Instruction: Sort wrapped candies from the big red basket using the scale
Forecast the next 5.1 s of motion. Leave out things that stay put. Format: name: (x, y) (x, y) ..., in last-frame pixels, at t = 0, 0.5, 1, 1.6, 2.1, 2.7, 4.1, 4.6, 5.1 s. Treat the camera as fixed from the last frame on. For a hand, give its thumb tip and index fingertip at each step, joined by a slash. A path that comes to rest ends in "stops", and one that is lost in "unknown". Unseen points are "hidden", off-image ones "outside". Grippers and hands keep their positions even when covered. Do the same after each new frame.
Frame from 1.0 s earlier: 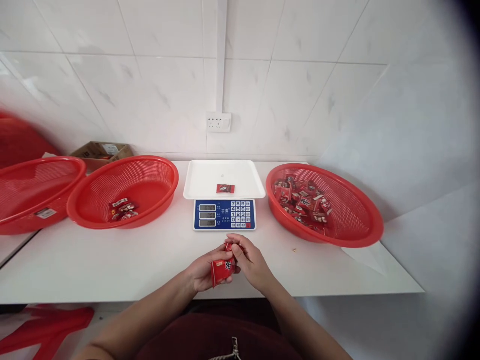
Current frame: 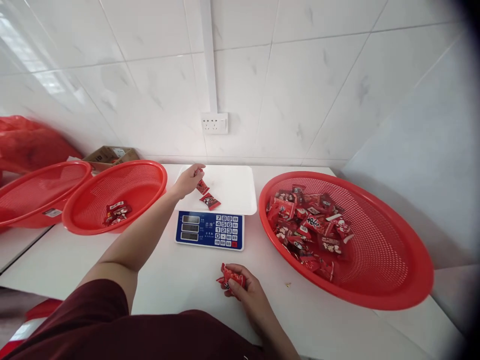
red jujube candy packet: (232, 279) (232, 281) (228, 238) (218, 194) (218, 194) (218, 194) (218, 194) (218, 194) (217, 186)
small red wrapped candy: (199, 173) (196, 166) (175, 197) (177, 202) (201, 195) (198, 196) (198, 196) hidden hidden
left hand: (204, 174)/(206, 168) (199, 167)/(199, 160) (175, 200)/(178, 192) (182, 205)/(184, 200) (197, 198)/(203, 199) (205, 260)/(210, 264) (204, 249)/(199, 257) (208, 208)/(215, 201) (219, 190)/(222, 182)
right hand: (229, 277)/(225, 267) (226, 280)/(223, 270) (214, 240)/(215, 230) (212, 246)/(207, 238) (214, 261)/(207, 257) (282, 231)/(278, 220) (205, 256)/(206, 251) (207, 259)/(209, 260) (208, 260)/(208, 259)

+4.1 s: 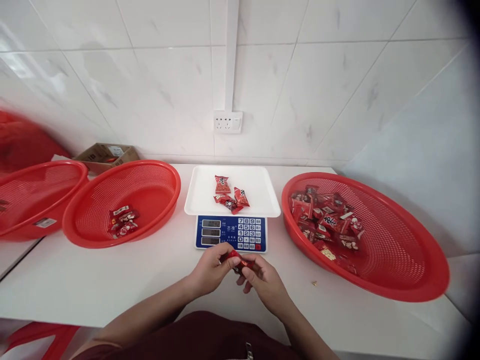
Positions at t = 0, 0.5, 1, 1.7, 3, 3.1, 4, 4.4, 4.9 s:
red and black wrapped candy: (238, 262) (237, 267) (238, 267) (236, 268) (225, 198) stops
left hand: (240, 257)/(234, 265) (237, 213)/(243, 204) (243, 193)/(244, 184) (217, 199)/(223, 183) (204, 199)/(203, 192) (206, 219)/(208, 217) (255, 297)/(249, 299) (244, 270)/(242, 272) (222, 205)/(225, 194)
right hand: (243, 265)/(238, 257) (241, 267)/(238, 266) (243, 267)/(238, 265) (241, 269)/(236, 267) (246, 266)/(242, 264) (245, 267)/(244, 276) (244, 266)/(248, 284) (240, 267)/(244, 283) (238, 268)/(240, 282)

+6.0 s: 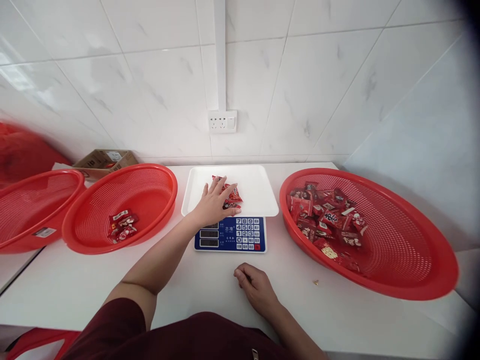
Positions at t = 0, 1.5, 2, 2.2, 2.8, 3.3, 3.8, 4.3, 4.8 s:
red jujube candy packet: (217, 180) (215, 187) (216, 186) (234, 220) (244, 255) (236, 258) (238, 230) (248, 239) (249, 235)
left hand: (239, 210)/(236, 186) (220, 191)/(219, 180) (223, 194)/(224, 181) (237, 221)/(239, 200) (245, 239)/(239, 239) (236, 230)/(227, 244) (240, 198)/(232, 209) (252, 197)/(240, 208) (253, 196)/(242, 208)
right hand: (237, 269)/(239, 283) (236, 269)/(238, 282) (237, 269)/(238, 281) (242, 263)/(237, 263) (243, 254)/(243, 261) (239, 260)/(239, 270) (251, 236)/(242, 253) (259, 256)/(253, 282) (260, 250)/(255, 275)

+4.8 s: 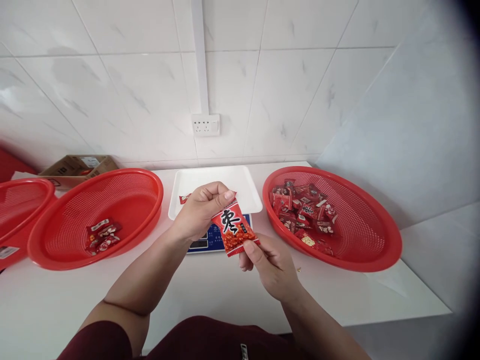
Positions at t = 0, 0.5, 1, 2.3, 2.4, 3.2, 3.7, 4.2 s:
red jujube candy packet: (234, 227) (237, 216) (238, 225) (206, 199) (204, 191) (205, 185) (205, 182) hidden
left hand: (237, 191)/(227, 203) (235, 181)/(233, 195) (237, 182)/(238, 185) (198, 206)/(203, 190) (195, 197)/(199, 183) (231, 195)/(229, 183) (227, 199)/(229, 185) (223, 196)/(223, 187)
right hand: (246, 241)/(242, 266) (247, 231)/(241, 247) (245, 244)/(237, 256) (235, 242)/(234, 235) (232, 249)/(228, 243) (229, 271)/(220, 265) stops

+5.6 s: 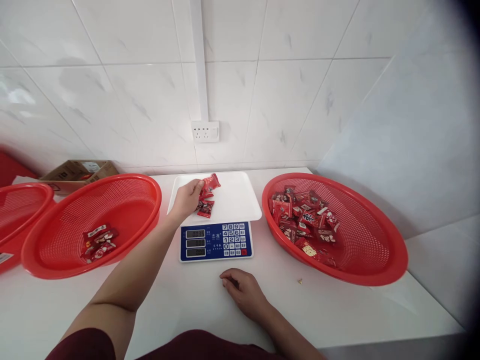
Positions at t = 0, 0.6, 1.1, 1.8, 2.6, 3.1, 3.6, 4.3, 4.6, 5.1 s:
red jujube candy packet: (211, 183) (204, 191) stops
red plastic basket: (93, 225) (93, 225) (93, 225) (93, 225) (38, 317) outside outside stops
red plastic basket: (19, 222) (19, 222) (19, 222) (19, 222) (19, 222) (19, 222) (19, 222) (76, 222) (103, 209) (100, 209)
left hand: (201, 180)/(204, 191) (219, 202)/(221, 196) (211, 227)/(216, 221) (158, 221)/(168, 225) (128, 242)/(145, 229) (74, 249)/(85, 235) unknown
right hand: (225, 279)/(219, 280) (226, 278)/(218, 276) (227, 278)/(219, 277) (225, 279)/(220, 278) (225, 289)/(219, 289) (226, 287)/(218, 289) (225, 284)/(219, 286) (224, 283)/(219, 283) stops

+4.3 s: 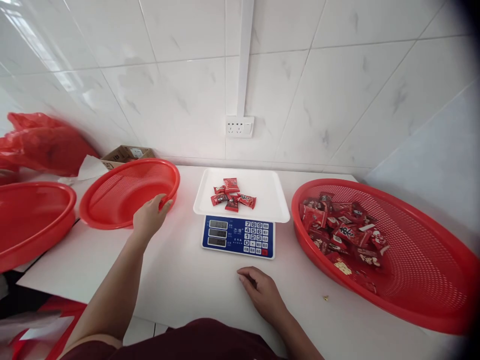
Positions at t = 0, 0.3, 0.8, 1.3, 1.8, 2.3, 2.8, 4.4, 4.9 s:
red jujube candy packet: (231, 185) (231, 185) (231, 185) (231, 185) (231, 185) (236, 188) (163, 188) hidden hidden
small red wrapped candy: (219, 189) (219, 189) (219, 189) (219, 189) (193, 178) (145, 193) (145, 193) hidden hidden
red and black wrapped candy: (218, 199) (218, 199) (221, 195) (135, 195) (135, 195) (135, 195) (135, 195) hidden hidden
red plastic basket: (130, 194) (148, 187) stops
left hand: (169, 203)/(164, 197) (174, 201)/(172, 196) (226, 203)/(222, 198) (202, 185)/(204, 182) (196, 181)/(201, 179) (228, 188)/(241, 187) (203, 179)/(207, 168) (217, 215)/(221, 207) (273, 236)/(275, 236)
right hand: (242, 275)/(236, 274) (243, 276)/(237, 274) (242, 274)/(238, 273) (242, 274)/(237, 273) (243, 275)/(237, 274) (244, 275)/(238, 273) (243, 276)/(236, 275) (307, 253)/(295, 238) (324, 253)/(323, 228)

